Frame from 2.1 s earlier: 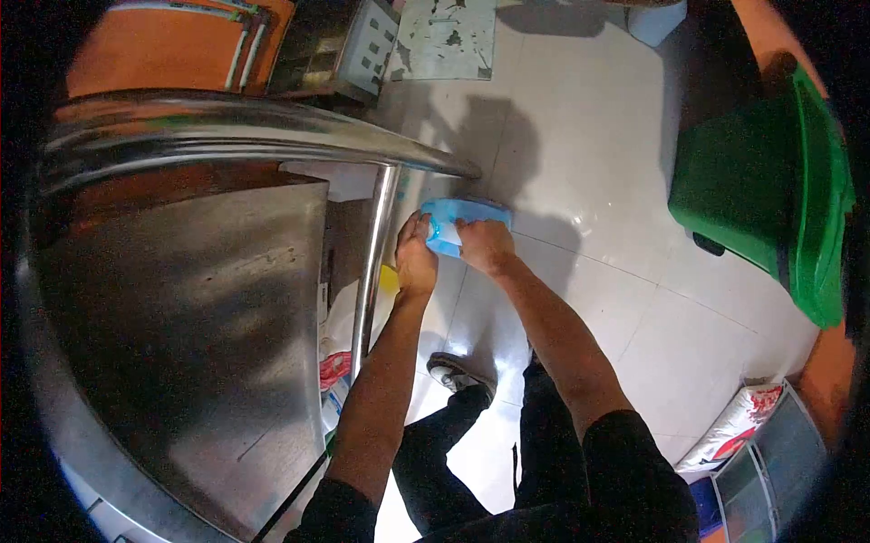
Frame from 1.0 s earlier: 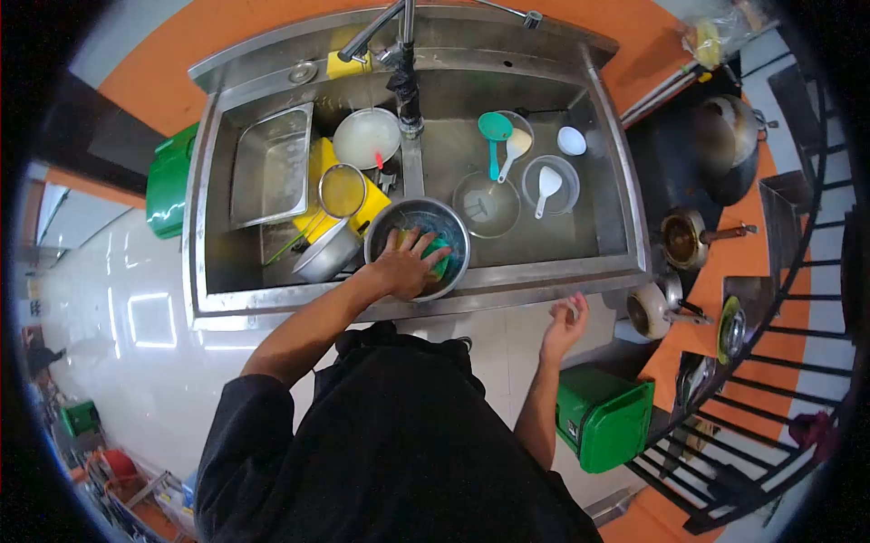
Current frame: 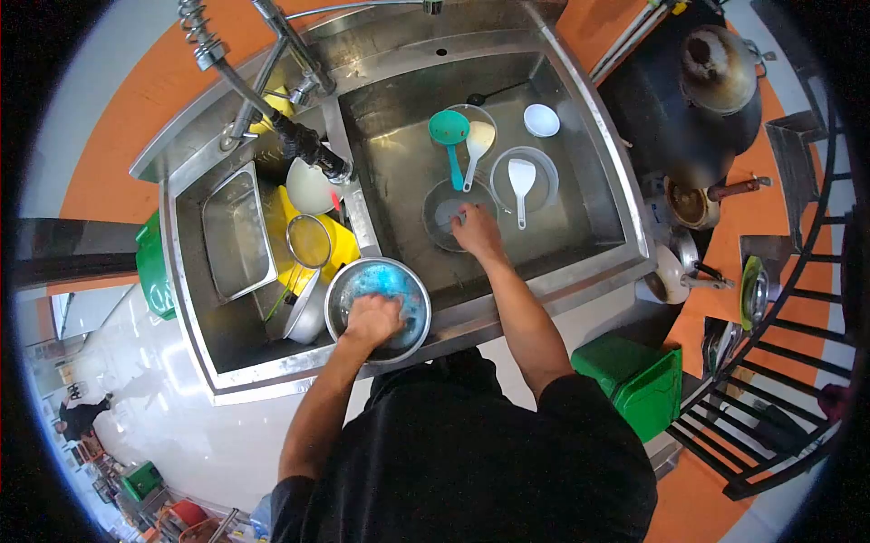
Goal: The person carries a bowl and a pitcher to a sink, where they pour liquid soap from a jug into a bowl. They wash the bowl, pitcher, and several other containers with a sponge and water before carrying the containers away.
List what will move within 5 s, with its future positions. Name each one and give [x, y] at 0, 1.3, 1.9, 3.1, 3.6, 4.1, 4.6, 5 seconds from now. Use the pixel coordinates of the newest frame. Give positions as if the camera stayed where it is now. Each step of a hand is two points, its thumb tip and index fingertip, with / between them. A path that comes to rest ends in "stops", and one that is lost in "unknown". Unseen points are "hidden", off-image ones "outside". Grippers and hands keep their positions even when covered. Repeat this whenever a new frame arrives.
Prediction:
yellow and green sponge: [385, 301] [384, 299] [378, 305] [377, 281] [250, 240] [256, 233] [227, 254] [246, 294]
clear plastic measuring cup: hidden [441, 228] [280, 273] [276, 305] [226, 290] [219, 284] [203, 302] [238, 291]
left hand: [400, 317]/[396, 295] [385, 306]/[375, 281] [268, 250]/[286, 256] [262, 294]/[281, 291] [226, 294]/[237, 273] [218, 291]/[239, 286] [190, 305]/[209, 284] [223, 286]/[238, 279]
right hand: [453, 216]/[461, 205] [454, 230]/[462, 221] [343, 338]/[354, 294] [303, 286]/[315, 283] [205, 297]/[203, 260] [213, 283]/[221, 273] [183, 318]/[173, 296] [198, 350]/[200, 333]

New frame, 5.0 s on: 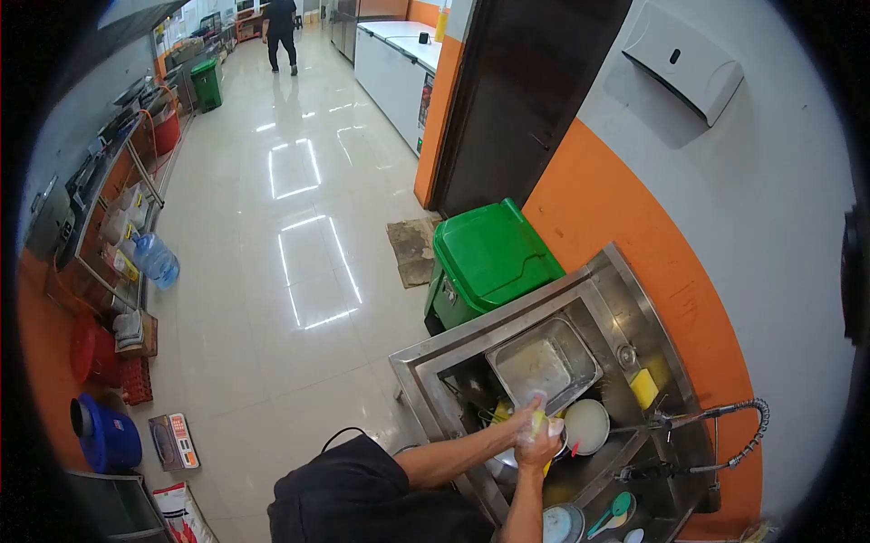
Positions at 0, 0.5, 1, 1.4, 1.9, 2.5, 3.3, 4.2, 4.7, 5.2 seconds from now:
yellow and green sponge: [538, 424] [568, 433] [573, 442] [552, 441] [544, 445] [536, 437] [529, 436] [535, 439] [535, 453] [521, 437]
clear plastic measuring cup: [536, 411] [541, 418] [549, 438] [540, 428] [534, 425] [541, 414] [531, 422] [561, 416] [545, 423] [518, 392]
left hand: [539, 393]/[548, 412] [549, 398]/[554, 415] [539, 435]/[550, 422] [530, 427]/[543, 414] [531, 423]/[538, 416] [537, 422]/[543, 418] [534, 388]/[542, 397] [578, 402]/[574, 397] [562, 408]/[559, 416] [518, 359]/[524, 375]
right hand: [531, 417]/[540, 412] [567, 426]/[566, 423] [573, 434]/[579, 435] [559, 453]/[562, 441] [536, 460]/[542, 440] [529, 439]/[533, 426] [530, 448]/[532, 433] [514, 439]/[541, 419] [519, 447]/[538, 424] [519, 438]/[530, 436]

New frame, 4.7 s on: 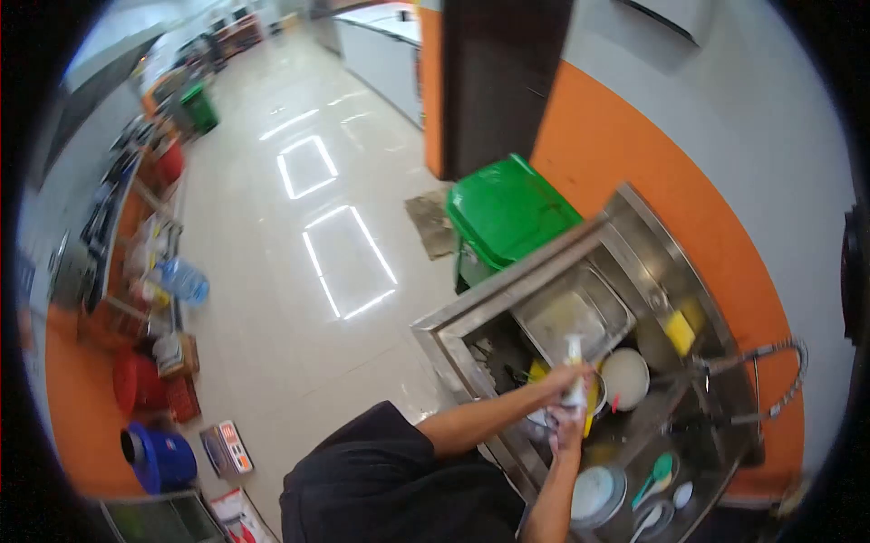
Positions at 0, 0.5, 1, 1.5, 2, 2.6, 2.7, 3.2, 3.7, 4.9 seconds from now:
yellow and green sponge: [567, 411] [552, 395] [584, 376] [618, 398] [649, 519] [614, 518] [627, 523] [604, 528] [647, 530] [619, 408]
clear plastic measuring cup: [574, 377] [545, 348] [566, 391] [498, 344] [426, 283] [442, 300] [450, 320] stops
clear plastic measuring cup: hidden hidden hidden hidden hidden hidden hidden [584, 524] [655, 516] [603, 410]
left hand: [591, 361]/[590, 370] [541, 314]/[549, 330] [571, 399]/[573, 392] [514, 355]/[519, 337] [444, 323]/[440, 317] [483, 373]/[504, 349] [514, 394]/[533, 372] [538, 421]/[548, 402] [629, 459]/[630, 447] [603, 409]/[605, 409]
right hand: [550, 406]/[568, 380] [551, 397]/[561, 394] [587, 368]/[582, 364] [613, 391]/[613, 390] [650, 513]/[652, 510] [608, 521]/[606, 521] [623, 523]/[622, 525] [601, 526]/[603, 523] [664, 511]/[663, 506] [615, 401]/[625, 392]

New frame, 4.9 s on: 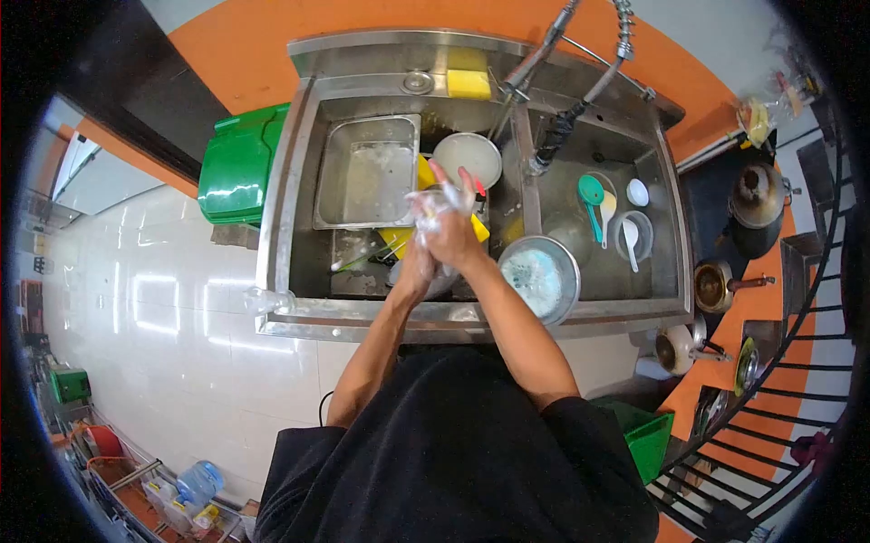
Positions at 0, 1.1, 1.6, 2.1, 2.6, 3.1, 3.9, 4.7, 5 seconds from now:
yellow and green sponge: [432, 206] [374, 202] [367, 219] [382, 238] [388, 183] [451, 152] [405, 231] [419, 246] [414, 243]
clear plastic measuring cup: [435, 217] [394, 208] [389, 218] [406, 226] [390, 196] [415, 205] [379, 224] stops
left hand: [430, 219]/[440, 214] [391, 208]/[402, 203] [370, 207]/[388, 188] [370, 190]/[400, 199] [392, 192]/[402, 174] [433, 230]/[424, 208] [390, 228]/[384, 214] [405, 228]/[402, 219] [396, 238]/[397, 229]
right hand: [419, 206]/[420, 188] [377, 199]/[375, 181] [374, 223]/[371, 194] [392, 242]/[382, 219] [386, 190]/[381, 158] [438, 126]/[457, 120] [412, 247]/[407, 224] [411, 266]/[407, 249] [400, 253]/[396, 248]

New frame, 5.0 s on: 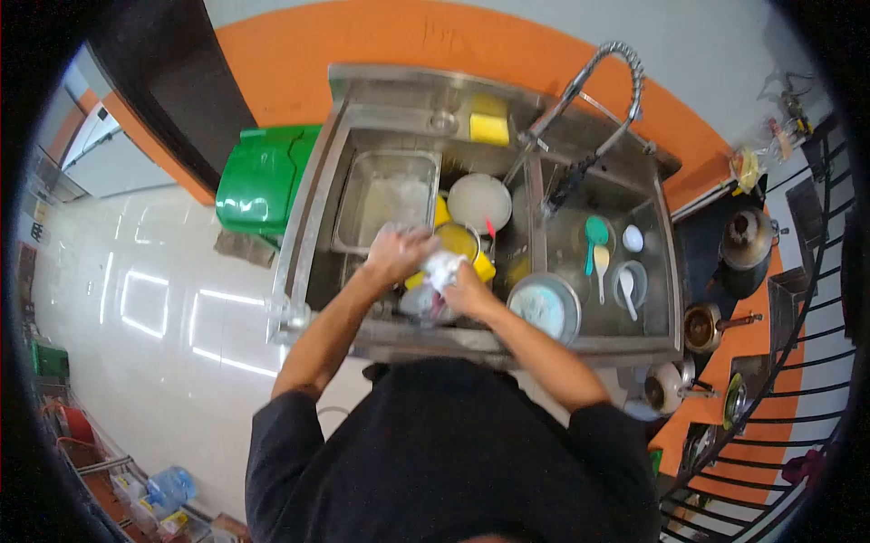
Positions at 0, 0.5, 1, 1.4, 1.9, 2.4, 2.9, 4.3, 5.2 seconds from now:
yellow and green sponge: [440, 269] [447, 262] [448, 274] [429, 280] [425, 276] [438, 265] [488, 280] [537, 320] [537, 320]
clear plastic measuring cup: [411, 244] [426, 243] [417, 256] [406, 250] [408, 235] [416, 241] [396, 220] [507, 176] [496, 165]
left hand: [423, 263]/[425, 255] [412, 227]/[406, 214] [399, 214]/[396, 218] [395, 214]/[391, 214] [420, 207]/[413, 207] [422, 218]/[420, 223] [394, 188]/[401, 200] [492, 160]/[497, 160] [507, 176]/[494, 163]
right hand: [427, 276]/[423, 272] [449, 273]/[443, 261] [440, 288]/[438, 280] [412, 294]/[402, 262] [410, 284]/[405, 261] [431, 286]/[420, 253] [482, 285]/[485, 271] [519, 149]/[522, 153] [509, 131]/[502, 138]

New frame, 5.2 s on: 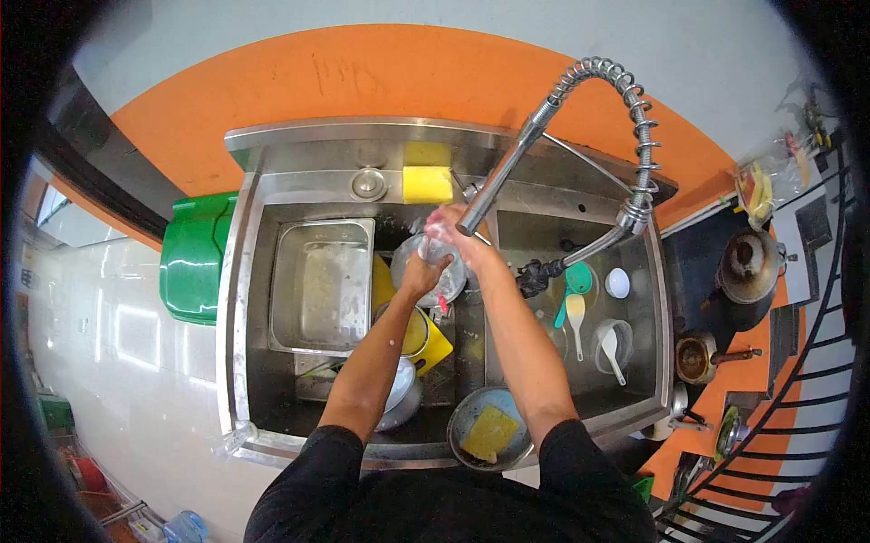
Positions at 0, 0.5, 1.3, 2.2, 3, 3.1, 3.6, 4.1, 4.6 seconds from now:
clear plastic measuring cup: [234, 440] [234, 440] [234, 440] [259, 422] [316, 355] [350, 312] [457, 239] [450, 242] [430, 264]
clear plastic measuring cup: [434, 244] [439, 249] [446, 255] [453, 239] [460, 233] [462, 240] [482, 300] [481, 294] [482, 283]
left hand: [451, 253]/[435, 233] [449, 260]/[441, 235] [302, 442]/[289, 435] [260, 414]/[246, 406] [331, 348]/[307, 333] [373, 308]/[356, 295] [478, 226]/[474, 220] [458, 253]/[445, 217] [424, 279]/[407, 251]
right hand: [445, 199]/[437, 209] [433, 241]/[438, 245] [430, 225]/[431, 232] [450, 226]/[460, 227] [444, 229]/[453, 228] [448, 240]/[455, 230] [465, 241]/[472, 222] [452, 245]/[460, 238] [451, 232]/[464, 229]

